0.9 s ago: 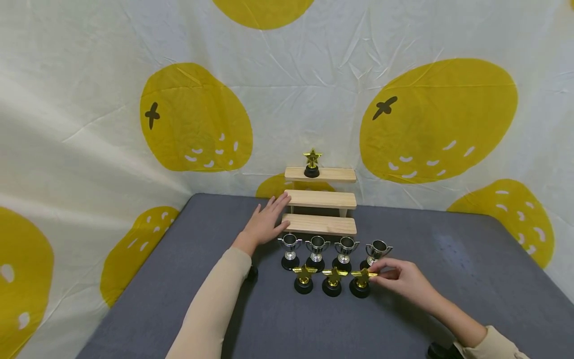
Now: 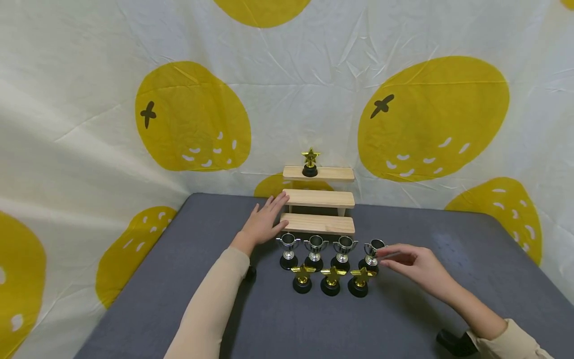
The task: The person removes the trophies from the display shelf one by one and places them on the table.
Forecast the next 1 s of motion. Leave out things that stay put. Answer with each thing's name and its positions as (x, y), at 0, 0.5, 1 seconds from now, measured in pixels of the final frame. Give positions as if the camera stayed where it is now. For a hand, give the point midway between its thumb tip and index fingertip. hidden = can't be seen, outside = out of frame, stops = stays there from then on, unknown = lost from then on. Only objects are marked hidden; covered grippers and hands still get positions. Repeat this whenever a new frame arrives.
right hand: (387, 259) (383, 225) (365, 199)

